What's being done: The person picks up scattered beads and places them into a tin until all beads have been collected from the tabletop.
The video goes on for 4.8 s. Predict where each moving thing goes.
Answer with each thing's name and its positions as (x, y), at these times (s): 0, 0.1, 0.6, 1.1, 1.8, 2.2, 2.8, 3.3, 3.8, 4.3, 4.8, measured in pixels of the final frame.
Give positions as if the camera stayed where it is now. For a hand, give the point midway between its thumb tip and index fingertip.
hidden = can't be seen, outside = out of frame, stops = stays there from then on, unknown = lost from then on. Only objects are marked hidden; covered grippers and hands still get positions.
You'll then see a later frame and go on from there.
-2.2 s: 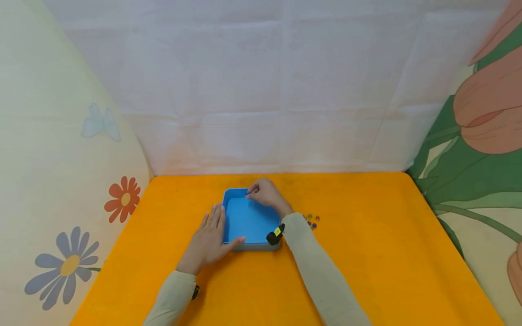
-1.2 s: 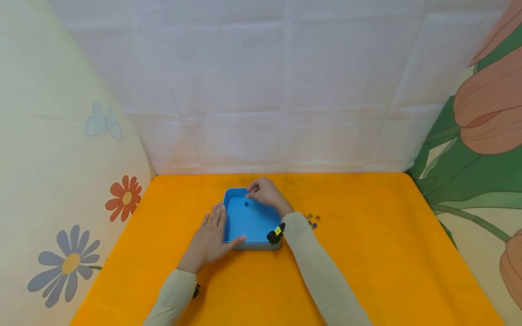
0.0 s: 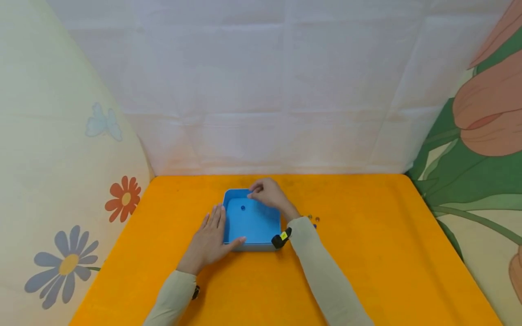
right hand: (240, 193) (242, 194) (246, 196) (251, 197) (266, 200) (278, 203) (298, 208) (306, 213) (309, 218) stops

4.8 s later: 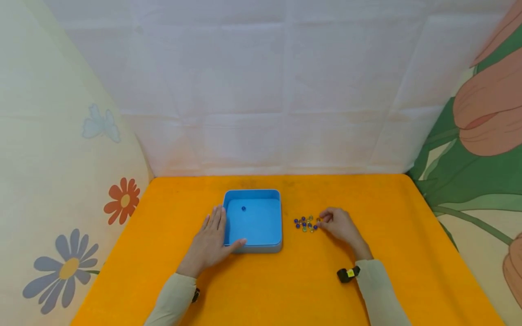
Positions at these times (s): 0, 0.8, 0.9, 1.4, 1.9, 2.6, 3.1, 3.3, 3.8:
amber glass bead: (318, 219) (319, 219) (319, 220) (318, 219) (318, 219) (315, 216) (306, 209) (301, 208) (293, 206)
right hand: (309, 221) (309, 222) (309, 222) (308, 222) (308, 222) (305, 217) (296, 211) (292, 210) (284, 207)

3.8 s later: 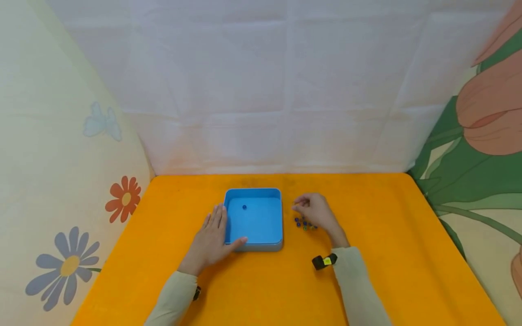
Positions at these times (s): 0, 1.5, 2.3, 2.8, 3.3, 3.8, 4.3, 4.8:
amber glass bead: (294, 205) (274, 202) (265, 197) (258, 197) (255, 197) (252, 197) (250, 197) (250, 203)
right hand: (284, 206) (264, 203) (256, 199) (249, 198) (246, 198) (243, 198) stops

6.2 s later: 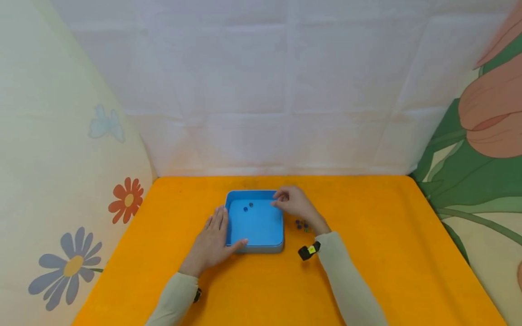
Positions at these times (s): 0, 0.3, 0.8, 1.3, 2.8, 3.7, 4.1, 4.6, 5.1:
right hand: (263, 201) (275, 205) (295, 213) (310, 219) (308, 230) stops

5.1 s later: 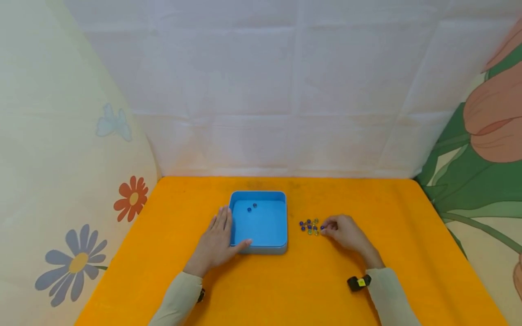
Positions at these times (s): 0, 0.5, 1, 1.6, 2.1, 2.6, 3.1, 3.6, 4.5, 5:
blue glass bead: (322, 227) (319, 222) (316, 218) (309, 214) (301, 211) (294, 209) (285, 209) (280, 207) (272, 203) (267, 200)
right hand: (313, 231) (310, 226) (307, 221) (300, 216) (292, 214) (284, 212) (275, 212) (271, 210) (263, 205) (258, 203)

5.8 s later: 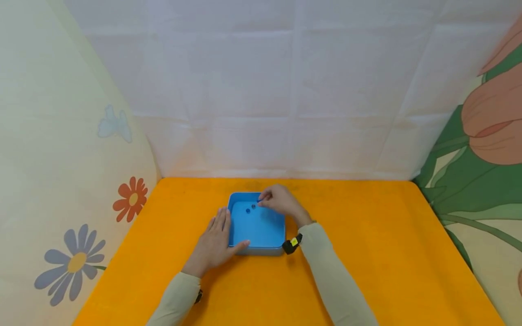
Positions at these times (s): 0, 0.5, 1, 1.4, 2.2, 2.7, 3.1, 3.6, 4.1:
blue glass bead: (259, 201) (254, 201) (251, 201) (250, 201) (248, 201) (245, 207) stops
right hand: (250, 203) (246, 203) (243, 203) (241, 203) (239, 203) (239, 201) (240, 200) (241, 199) (246, 197)

